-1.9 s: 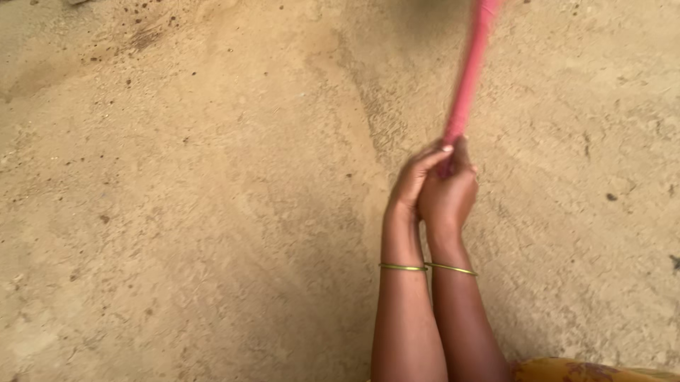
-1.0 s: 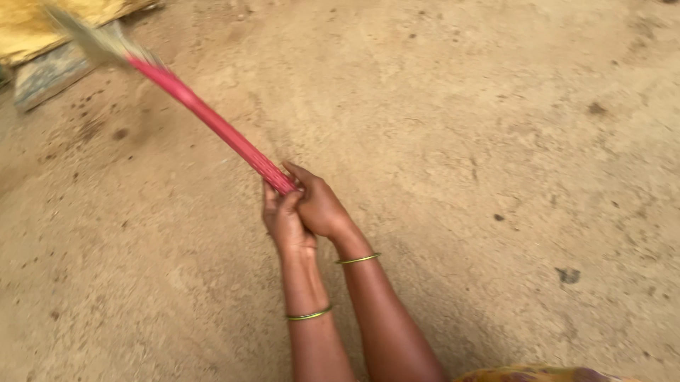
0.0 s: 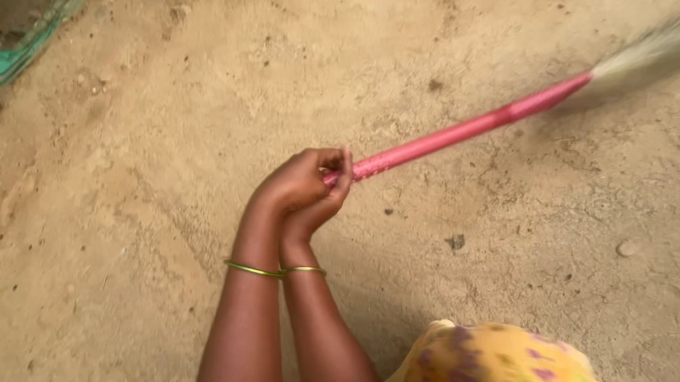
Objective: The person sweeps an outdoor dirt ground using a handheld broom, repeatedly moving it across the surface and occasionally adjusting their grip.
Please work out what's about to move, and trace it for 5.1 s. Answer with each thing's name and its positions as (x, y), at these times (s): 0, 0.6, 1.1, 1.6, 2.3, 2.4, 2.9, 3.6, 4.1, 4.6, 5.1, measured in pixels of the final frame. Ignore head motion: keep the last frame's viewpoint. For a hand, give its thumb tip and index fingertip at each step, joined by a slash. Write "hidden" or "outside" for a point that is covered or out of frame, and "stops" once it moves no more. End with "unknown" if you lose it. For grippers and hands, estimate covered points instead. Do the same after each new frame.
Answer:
pink-handled grass broom: (489, 122) (454, 129) (259, 145) (141, 252) (420, 62) (468, 64) (420, 67) (108, 229) (43, 188) (171, 166) outside
left hand: (327, 184)/(346, 169) (331, 185)/(341, 194) (278, 229)/(295, 209) (267, 221)/(271, 210) (378, 161)/(374, 148) (386, 160)/(381, 148) (277, 188)/(282, 179) (154, 236)/(190, 221) (177, 206)/(180, 200) (229, 199)/(232, 192) (96, 271)/(94, 275)
right hand: (311, 193)/(351, 181) (338, 192)/(381, 188) (281, 222)/(292, 203) (238, 244)/(232, 238) (384, 140)/(404, 119) (398, 137)/(429, 117) (377, 124)/(388, 114) (173, 249)/(166, 230) (184, 237)/(173, 213) (221, 217)/(222, 200) (94, 291)/(87, 282)

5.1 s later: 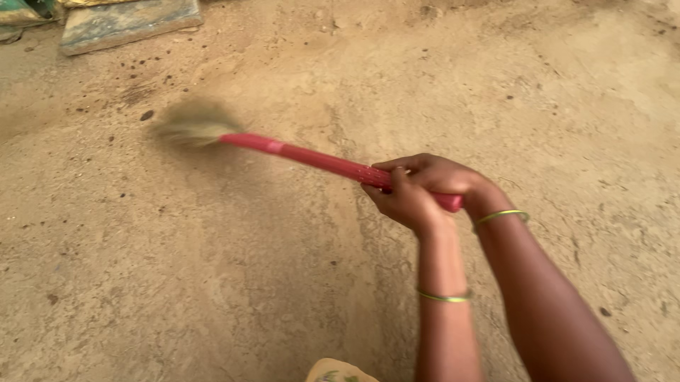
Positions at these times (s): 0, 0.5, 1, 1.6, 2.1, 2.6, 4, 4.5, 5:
pink-handled grass broom: (289, 152) (213, 58) (265, 19) (373, 35) (334, 84) (214, 81) (387, 37) (276, 68) (270, 20)
left hand: (399, 175)/(366, 174) (330, 103)/(282, 108) (272, 93)/(270, 91) (294, 135)/(292, 126) (291, 145)/(287, 151) (313, 107)/(286, 122) (322, 98)/(311, 100) (312, 109)/(303, 111) (316, 99)/(322, 103)
right hand: (394, 193)/(372, 177) (315, 134)/(302, 107) (279, 100)/(301, 64) (306, 117)/(349, 98) (317, 133)/(328, 119) (272, 144)/(254, 128) (361, 90)/(369, 81) (323, 112)/(313, 95) (315, 108)/(312, 86)

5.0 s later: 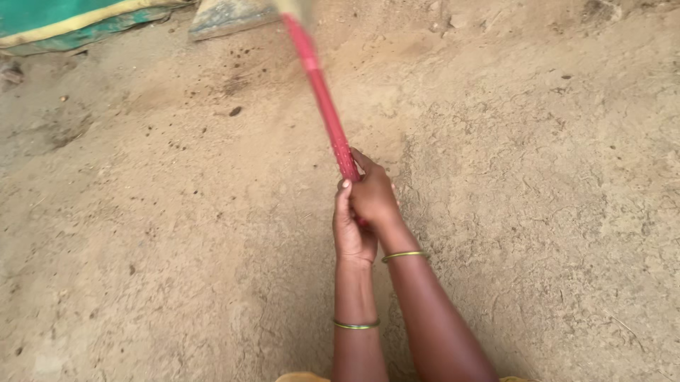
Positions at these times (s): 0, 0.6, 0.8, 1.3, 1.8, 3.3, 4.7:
pink-handled grass broom: (314, 76) (282, 149) (242, 132) (353, 75) (281, 176) (229, 263) outside
left hand: (346, 180)/(362, 174) (291, 221)/(301, 212) (279, 205)/(289, 199) (281, 213)/(312, 201) (240, 279)/(263, 268) (95, 341)/(131, 321) outside
right hand: (348, 184)/(357, 149) (292, 208)/(291, 200) (272, 205)/(271, 180) (295, 188)/(338, 153) (247, 261)/(284, 221) outside/(198, 344) outside/(71, 353)

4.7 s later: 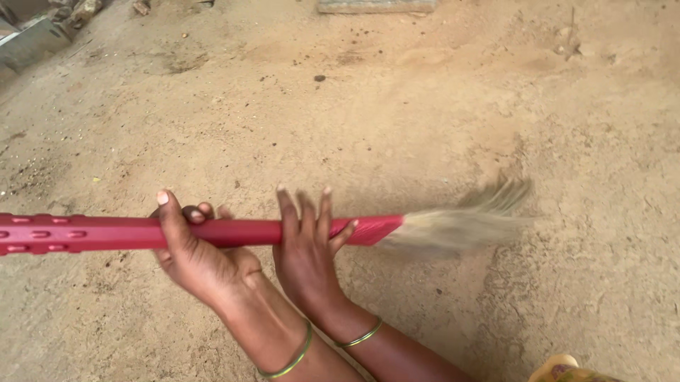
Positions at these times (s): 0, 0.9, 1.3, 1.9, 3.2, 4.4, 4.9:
pink-handled grass broom: (313, 231) (202, 155) (194, 198) (269, 156) (291, 88) (356, 57) (253, 48)
left hand: (152, 200)/(163, 207) (97, 242)/(118, 236) (110, 247)/(110, 247) (161, 219)/(148, 222) (158, 135)/(187, 145) (292, 90)/(295, 94) (262, 113)/(272, 118)
right hand: (287, 235)/(282, 189) (245, 155)/(245, 132) (219, 182)/(232, 172) (282, 151)/(324, 129) (263, 113)/(301, 105) (319, 83)/(350, 86) (249, 97)/(257, 81)

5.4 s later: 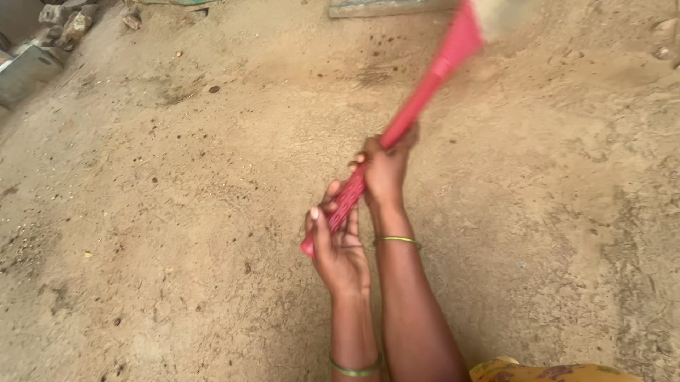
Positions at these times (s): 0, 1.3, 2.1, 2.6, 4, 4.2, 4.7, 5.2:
pink-handled grass broom: (430, 83) (360, 115) (272, 169) (342, 93) (273, 132) (330, 137) (275, 166) (276, 179)
left hand: (315, 210)/(329, 207) (329, 259)/(310, 238) (345, 259)/(339, 246) (335, 268)/(321, 234) (313, 268)/(294, 250) (321, 261)/(308, 245) (339, 246)/(311, 235) (308, 263)/(300, 257)
right hand: (366, 144)/(416, 115) (327, 186)/(356, 153) (297, 218)/(297, 180) (316, 184)/(348, 140) (281, 206)/(294, 162) (312, 201)/(335, 164) (295, 211)/(297, 178) (277, 224)/(284, 198)

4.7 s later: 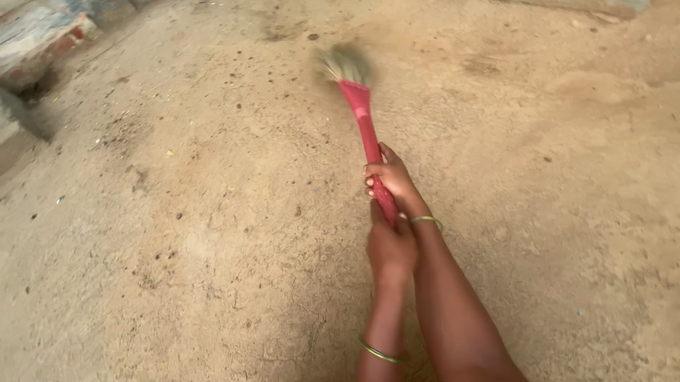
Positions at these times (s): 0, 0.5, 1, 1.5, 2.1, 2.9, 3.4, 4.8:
pink-handled grass broom: (364, 122) (362, 134) (270, 127) (190, 264) (268, 169) (170, 159) (146, 168) (153, 195)
left hand: (400, 218)/(375, 198) (370, 221)/(361, 213) (295, 177)/(289, 173) (239, 256)/(221, 267) (321, 200)/(296, 194) (223, 173)/(204, 178) (204, 178)/(174, 190) (220, 218)/(185, 223)
right hand: (366, 172)/(376, 142) (346, 177)/(358, 156) (312, 224)/(304, 158) (299, 297)/(264, 259) (317, 238)/(309, 224) (256, 253)/(258, 243) (223, 254)/(224, 249) (216, 236)/(218, 237)

